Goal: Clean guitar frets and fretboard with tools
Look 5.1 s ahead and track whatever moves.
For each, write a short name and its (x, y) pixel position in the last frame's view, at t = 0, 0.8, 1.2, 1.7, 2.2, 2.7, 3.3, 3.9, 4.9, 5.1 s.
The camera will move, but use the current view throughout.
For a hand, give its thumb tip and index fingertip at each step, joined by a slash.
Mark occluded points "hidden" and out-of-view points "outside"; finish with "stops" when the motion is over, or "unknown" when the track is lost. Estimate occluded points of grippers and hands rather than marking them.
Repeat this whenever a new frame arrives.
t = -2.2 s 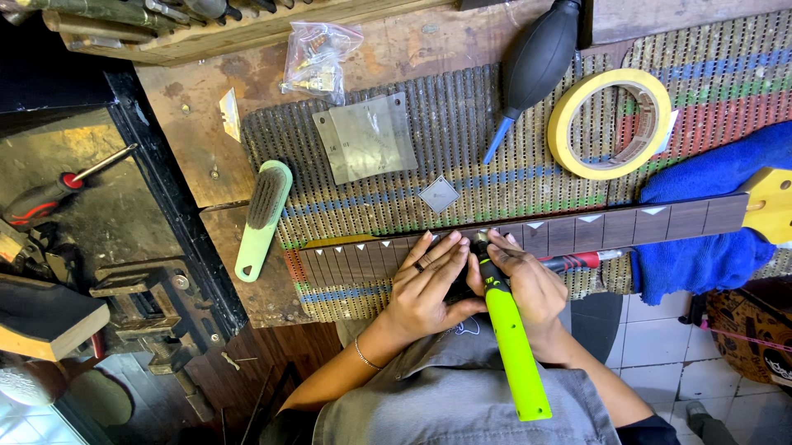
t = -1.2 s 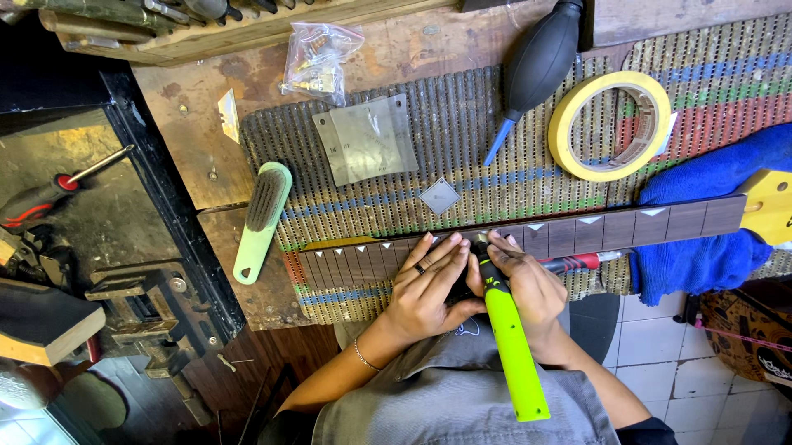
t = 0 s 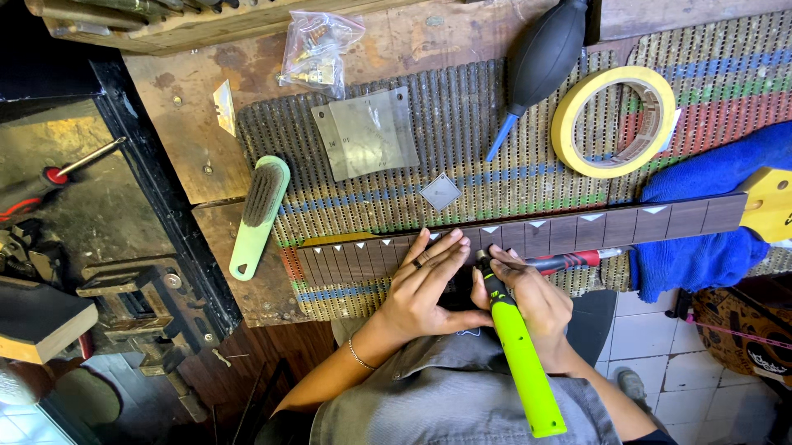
neon green rotary tool: (519, 349) (518, 358) (518, 359) (512, 331) (511, 330) (507, 327) (507, 341) (510, 340) (512, 331) (512, 330)
left hand: (500, 316)/(468, 250) (500, 326)/(473, 255) (501, 327)/(475, 255) (501, 325)/(471, 246) (500, 325)/(469, 248) (500, 324)/(468, 249) (495, 334)/(469, 249) (496, 332)/(468, 251) (499, 327)/(469, 249) unknown
right hand: (469, 297)/(487, 267) (465, 306)/(492, 278) (467, 305)/(491, 278) (474, 258)/(490, 253) (474, 257)/(488, 250) (472, 257)/(486, 249) (474, 268)/(486, 263) (469, 274)/(485, 262) (475, 260)/(488, 253) (476, 259)/(488, 254)

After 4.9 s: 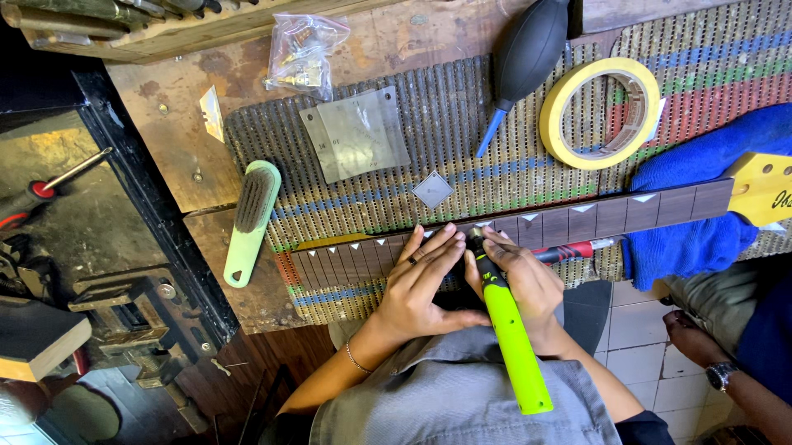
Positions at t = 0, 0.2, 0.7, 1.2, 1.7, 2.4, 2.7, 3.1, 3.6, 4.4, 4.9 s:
neon green rotary tool: (509, 325) (509, 325) (511, 323) (511, 322) (512, 341) (515, 349) (516, 364) (510, 327) (509, 325) (515, 349) (516, 352)
right hand: (469, 256)/(482, 249) (470, 256)/(482, 250) (471, 255)/(484, 247) (469, 257)/(482, 246) (464, 280)/(483, 265) (463, 297)/(486, 273) (463, 302)/(487, 277) (462, 269)/(482, 251) (465, 260)/(482, 248) (462, 300)/(486, 274) (467, 309)/(485, 278)

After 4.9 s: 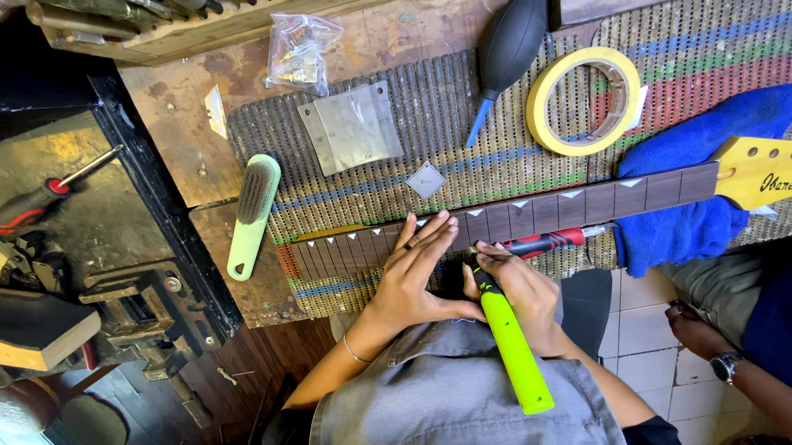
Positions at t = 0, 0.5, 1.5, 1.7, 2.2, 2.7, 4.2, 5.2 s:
neon green rotary tool: (506, 331) (591, 369) (394, 248) (388, 230) (386, 178) (386, 173) (386, 183) (386, 183)
red and black fret slot knife: (544, 242) (544, 242) (536, 254) (530, 251) (649, 353) (537, 331) (503, 335) (506, 310)
left hand: (490, 317)/(457, 230) (482, 275)/(474, 232) (394, 318)/(395, 250) (383, 304)/(384, 230) (366, 233)/(364, 176) (375, 211)/(364, 174) (451, 263)/(443, 218) (449, 260)/(442, 217)
right hand: (458, 292)/(476, 262) (528, 296)/(549, 289) (552, 273)/(547, 258) (558, 265)/(560, 246) (586, 332)/(615, 319) (489, 291)/(512, 277) (471, 292)/(474, 281) (467, 267)/(479, 258)

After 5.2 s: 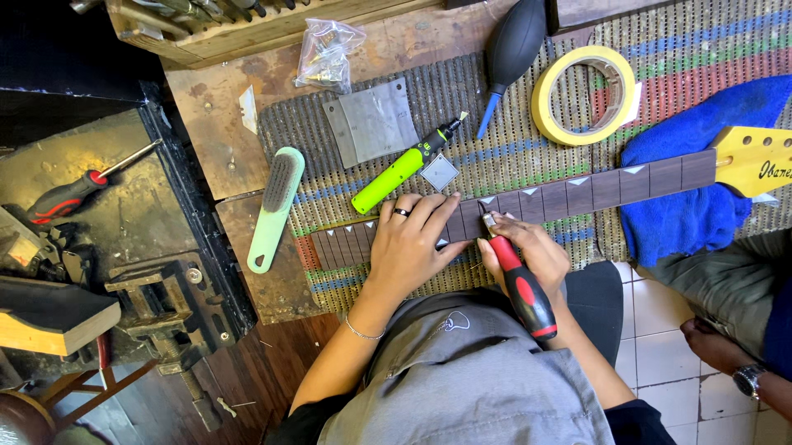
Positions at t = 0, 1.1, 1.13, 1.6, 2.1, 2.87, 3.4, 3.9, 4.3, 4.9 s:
red and black fret slot knife: (521, 282) (506, 202) (507, 203) (502, 184) (499, 175) (531, 308) (611, 326) (544, 210) (547, 193) (571, 198)
left hand: (463, 244)/(456, 198) (463, 247)/(456, 201) (463, 247)/(456, 201) (460, 247)/(457, 200) (462, 247)/(458, 201) (464, 245)/(457, 200) (478, 270)/(487, 249) (497, 247)/(493, 236) (479, 246)/(484, 229) (411, 325)/(411, 306)
right hand: (482, 241)/(493, 232) (478, 223)/(485, 222) (479, 226)/(485, 224) (474, 216)/(481, 213) (476, 211)/(480, 209) (488, 270)/(488, 261) (545, 278)/(545, 274) (496, 232)/(506, 220) (510, 205)/(526, 168) (536, 201)/(547, 170)

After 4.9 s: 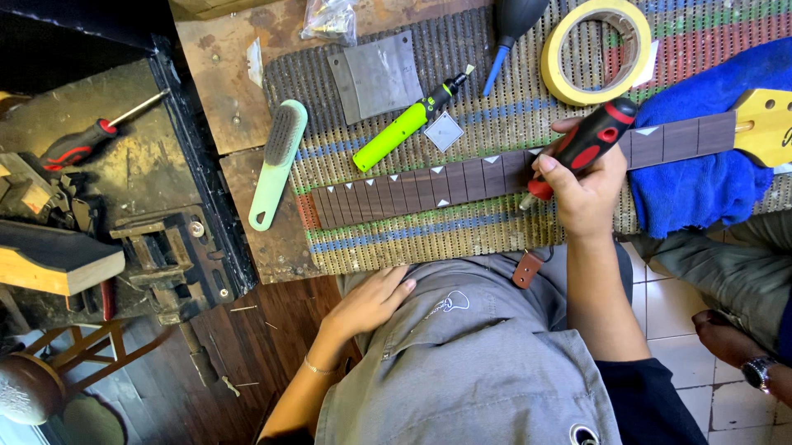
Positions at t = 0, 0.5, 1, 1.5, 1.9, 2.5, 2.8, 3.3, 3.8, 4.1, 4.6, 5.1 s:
red and black fret slot knife: (579, 151) (573, 157) (570, 163) (569, 162) (575, 160) (580, 151) (588, 150) (537, 95) (504, 103) (497, 104) (492, 99) (477, 84)
small metal rotary bit: hidden hidden hidden hidden (462, 292) (422, 86) (426, 61) (416, 54) stops
left hand: (410, 286)/(411, 271) (470, 264)/(463, 265) (450, 254)/(441, 257) (452, 252)/(440, 257) (453, 294)/(452, 290) (419, 105)/(420, 84) (423, 65)/(416, 34) (504, 179)/(503, 153) (493, 180)/(481, 149) (489, 178)/(475, 157) (494, 179)/(468, 161) (481, 168)/(459, 161)
right hand: (542, 153)/(556, 122) (535, 168)/(550, 138) (534, 172)/(547, 144) (531, 169)/(548, 141) (535, 166)/(551, 138) (547, 153)/(556, 126) (555, 151)/(564, 129) (506, 104)/(537, 67) (481, 107)/(523, 28) (472, 112)/(512, 34) (468, 115)/(498, 38) (457, 100)/(475, 38)

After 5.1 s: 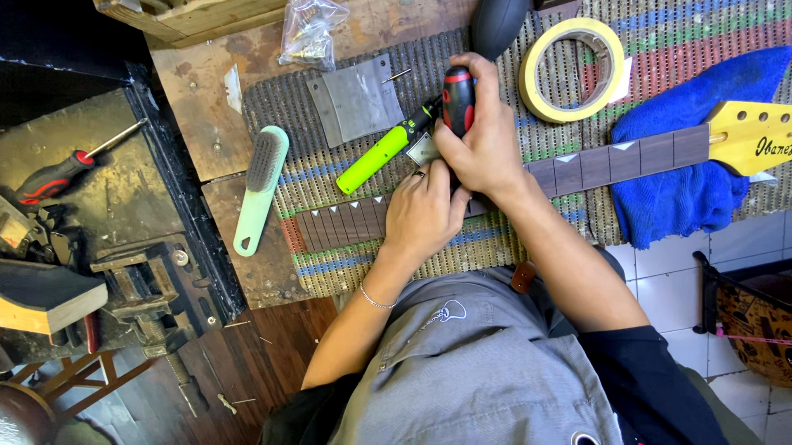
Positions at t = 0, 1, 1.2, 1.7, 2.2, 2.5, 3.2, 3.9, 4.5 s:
red and black fret slot knife: (458, 109) (462, 114) (478, 133) (521, 210) (498, 193) (516, 247) (506, 273) (503, 265) (636, 270)
left hand: (467, 187)/(445, 181) (467, 186)/(451, 176) (468, 215)/(457, 186) (466, 222)/(475, 172) (467, 221)/(472, 182) (463, 221)/(475, 173) (465, 221)/(473, 171) (465, 221)/(474, 168) (471, 189)/(466, 172)
right hand: (439, 124)/(454, 64) (443, 131)/(456, 72) (452, 142)/(476, 90) (481, 189)/(534, 175) (472, 207)/(494, 160) (482, 242)/(526, 233) (476, 270)/(504, 273) (473, 270)/(505, 266) (609, 276)/(651, 246)

